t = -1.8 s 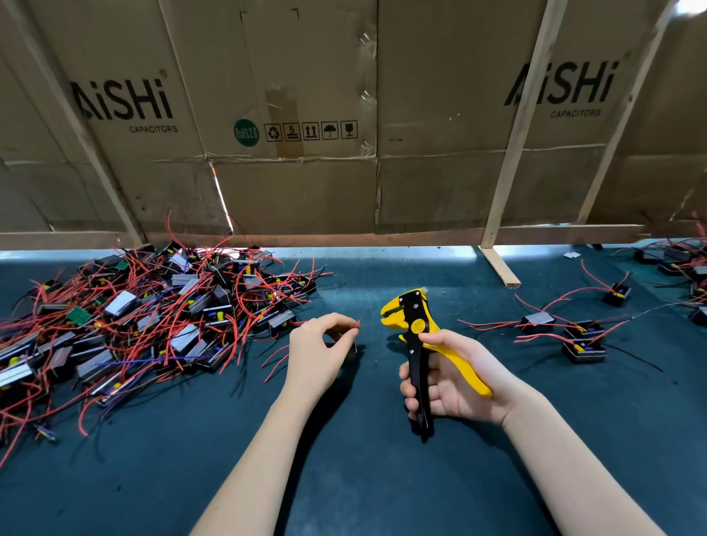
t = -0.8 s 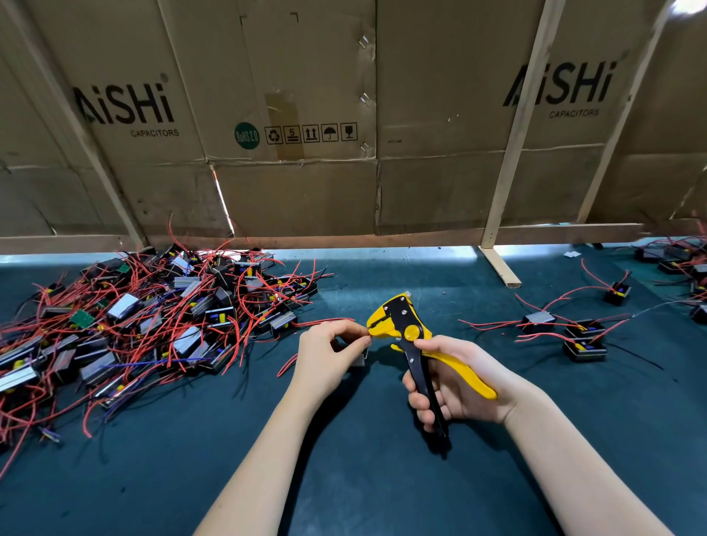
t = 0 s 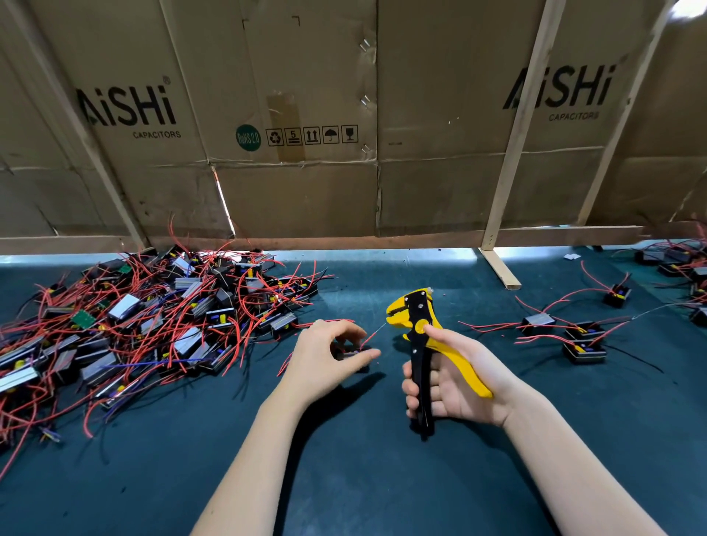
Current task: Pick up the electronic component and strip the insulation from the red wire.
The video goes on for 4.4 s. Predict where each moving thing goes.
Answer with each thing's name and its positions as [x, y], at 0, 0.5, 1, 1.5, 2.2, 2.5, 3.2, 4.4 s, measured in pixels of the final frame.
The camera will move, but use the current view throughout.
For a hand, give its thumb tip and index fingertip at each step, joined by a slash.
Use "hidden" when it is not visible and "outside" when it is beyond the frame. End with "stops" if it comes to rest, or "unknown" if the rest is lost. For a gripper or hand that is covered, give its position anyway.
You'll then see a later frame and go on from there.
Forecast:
yellow and black wire stripper: [424, 345] [434, 347] [438, 347] [433, 347] [429, 342] [434, 322] [432, 333] [418, 353]
black component with red wires: [349, 354] [416, 322] [565, 323] stops
black component with red wires: [283, 324] [283, 324] [283, 324] [311, 327] [351, 351] [353, 354] [351, 348] [350, 363]
left hand: [375, 357]/[366, 340] [421, 333]/[412, 321] [426, 307]/[417, 280] [314, 326]/[301, 313] [362, 360]/[360, 345] [365, 359]/[374, 340] [362, 339]/[364, 343] [362, 333]/[363, 341]
right hand: [416, 334]/[407, 378] [420, 335]/[407, 370] [424, 336]/[405, 368] [422, 337]/[407, 370] [412, 346]/[398, 372] [415, 348]/[406, 332] [424, 329]/[408, 368] [408, 337]/[408, 393]

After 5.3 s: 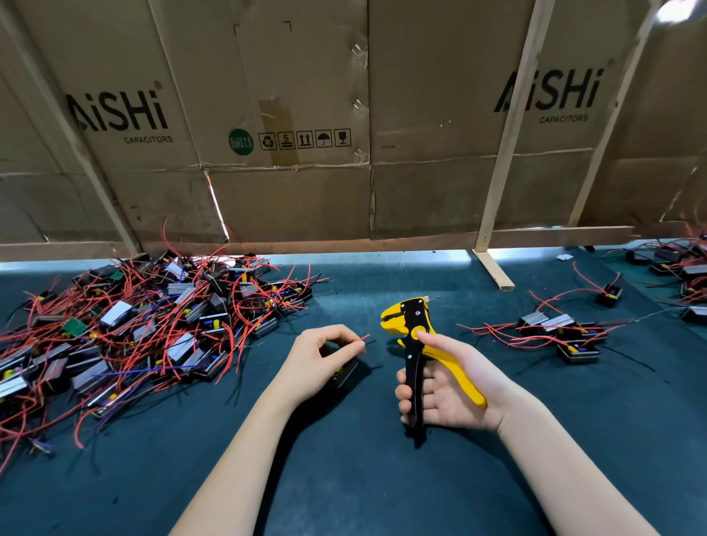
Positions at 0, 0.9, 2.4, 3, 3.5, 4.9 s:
black component with red wires: hidden hidden hidden [247, 300] [344, 355] [342, 346]
left hand: [363, 344]/[363, 355] [355, 335]/[357, 341] [299, 296]/[310, 283] [242, 318]/[241, 294] [338, 336]/[323, 351] [359, 337]/[364, 336]
right hand: [409, 340]/[398, 383] [409, 329]/[419, 387] [409, 342]/[394, 379] stops

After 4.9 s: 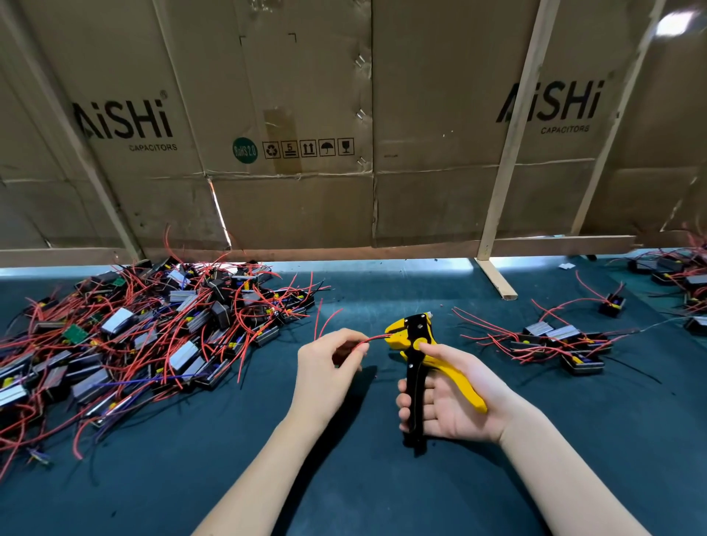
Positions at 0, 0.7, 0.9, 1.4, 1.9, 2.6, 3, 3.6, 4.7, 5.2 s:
black component with red wires: [345, 356] [335, 357] [336, 357] [333, 358] [332, 381] [344, 376] [345, 377] [337, 356] [515, 312] [515, 312]
left hand: [362, 346]/[367, 346] [349, 345]/[356, 351] [350, 346]/[358, 353] [366, 352]/[363, 348] [348, 334]/[354, 360] [358, 340]/[359, 368] [358, 340]/[359, 367] [364, 356]/[363, 347] [225, 287]/[214, 262] [243, 275]/[240, 263]
right hand: [412, 351]/[399, 392] [412, 348]/[408, 400] [415, 342]/[418, 400] [415, 347]/[405, 391] [418, 348]/[404, 389] [413, 356]/[411, 405] [413, 347]/[414, 405] [411, 347]/[401, 395] [415, 348]/[398, 386] [414, 348]/[400, 388]

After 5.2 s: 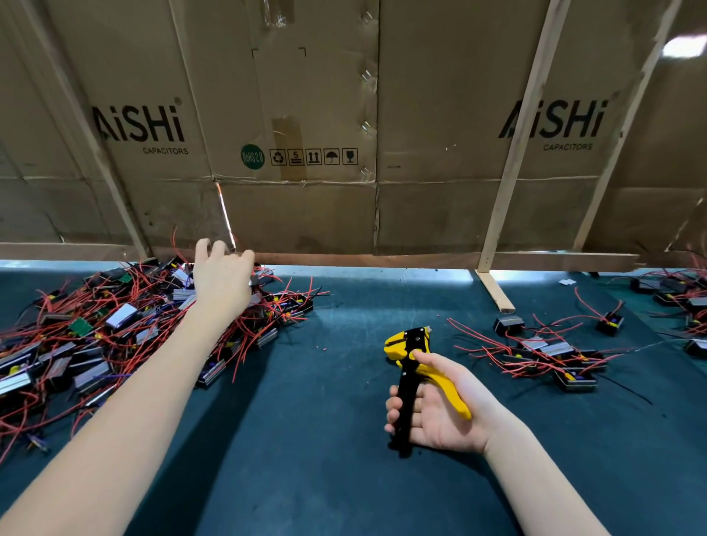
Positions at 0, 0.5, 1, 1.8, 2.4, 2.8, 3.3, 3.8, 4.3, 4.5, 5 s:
yellow and black wire stripper: [416, 371] [418, 372] [417, 372] [413, 372] [406, 372] stops
black component with red wires: hidden [353, 352] [347, 376] [348, 383] [337, 385] stops
left hand: [244, 277]/[242, 265] [346, 343]/[347, 340] [335, 384]/[336, 371] [341, 349]/[341, 356] [351, 356]/[353, 360] [356, 361]/[355, 367] stops
right hand: [405, 357]/[389, 395] [405, 357]/[389, 395] [405, 358]/[389, 396] [401, 360]/[387, 400] [397, 363]/[387, 409] [396, 363]/[387, 418] [393, 366]/[393, 423] [394, 360]/[398, 420] [397, 369]/[389, 415] [396, 370]/[390, 417] [399, 357]/[398, 417]

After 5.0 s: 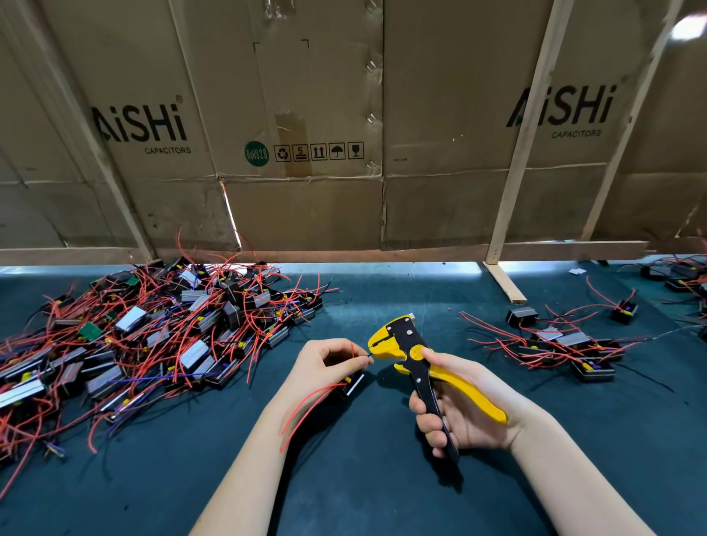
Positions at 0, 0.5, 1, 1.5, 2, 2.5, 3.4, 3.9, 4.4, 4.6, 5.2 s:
black component with red wires: [350, 384] [351, 385] [358, 389] [354, 383] [350, 384] [348, 388] [595, 358] stops
black component with red wires: [277, 336] [277, 336] [277, 336] [277, 336] [277, 336] [277, 336] [277, 336] [307, 347] [337, 358] [275, 317] [363, 360]
black component with red wires: hidden hidden hidden hidden hidden hidden hidden [300, 311] [346, 322] [319, 316] [319, 316]
left hand: [369, 361]/[369, 364] [367, 367]/[374, 364] [371, 363]/[377, 377] [366, 368]/[367, 383] [365, 371]/[363, 387] [366, 365]/[366, 376] [354, 319]/[356, 302] [313, 343]/[310, 330] [341, 355]/[328, 322] [281, 314]/[240, 293] [377, 368]/[369, 344]
right hand: [417, 352]/[419, 412] [421, 347]/[416, 398] [414, 360]/[408, 414] [412, 362]/[411, 419] [409, 360]/[422, 419] [414, 358]/[406, 407] [420, 358]/[407, 394] stops

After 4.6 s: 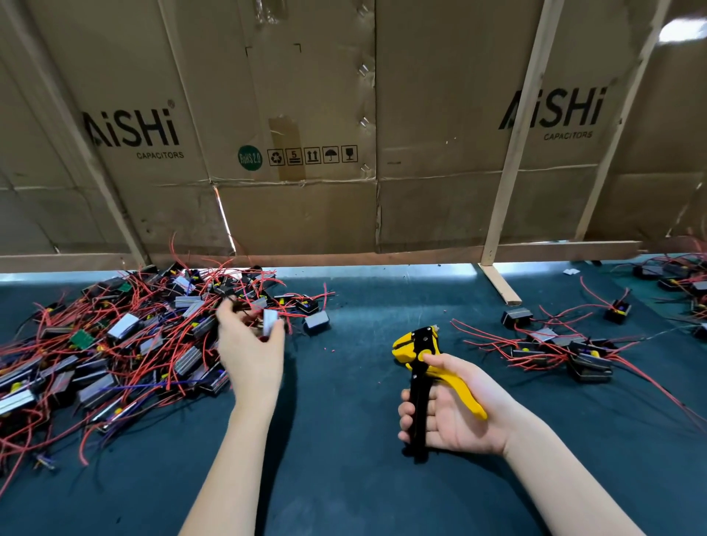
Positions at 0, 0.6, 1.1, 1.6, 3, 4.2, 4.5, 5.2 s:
black component with red wires: [270, 323] [359, 364] [350, 364] [353, 359] [367, 367] [333, 351] stops
left hand: [275, 319]/[234, 299] [373, 372]/[365, 348] [372, 359]/[356, 361] [368, 355]/[369, 354] [393, 370]/[394, 348] [356, 336]/[363, 350] [356, 337]/[365, 351] [366, 346]/[362, 341]
right hand: [416, 361]/[403, 400] [416, 361]/[402, 400] [414, 362]/[402, 401] [414, 362]/[402, 402] [413, 363]/[400, 402] [421, 358]/[410, 405] [423, 348]/[422, 403] [423, 346]/[412, 392]

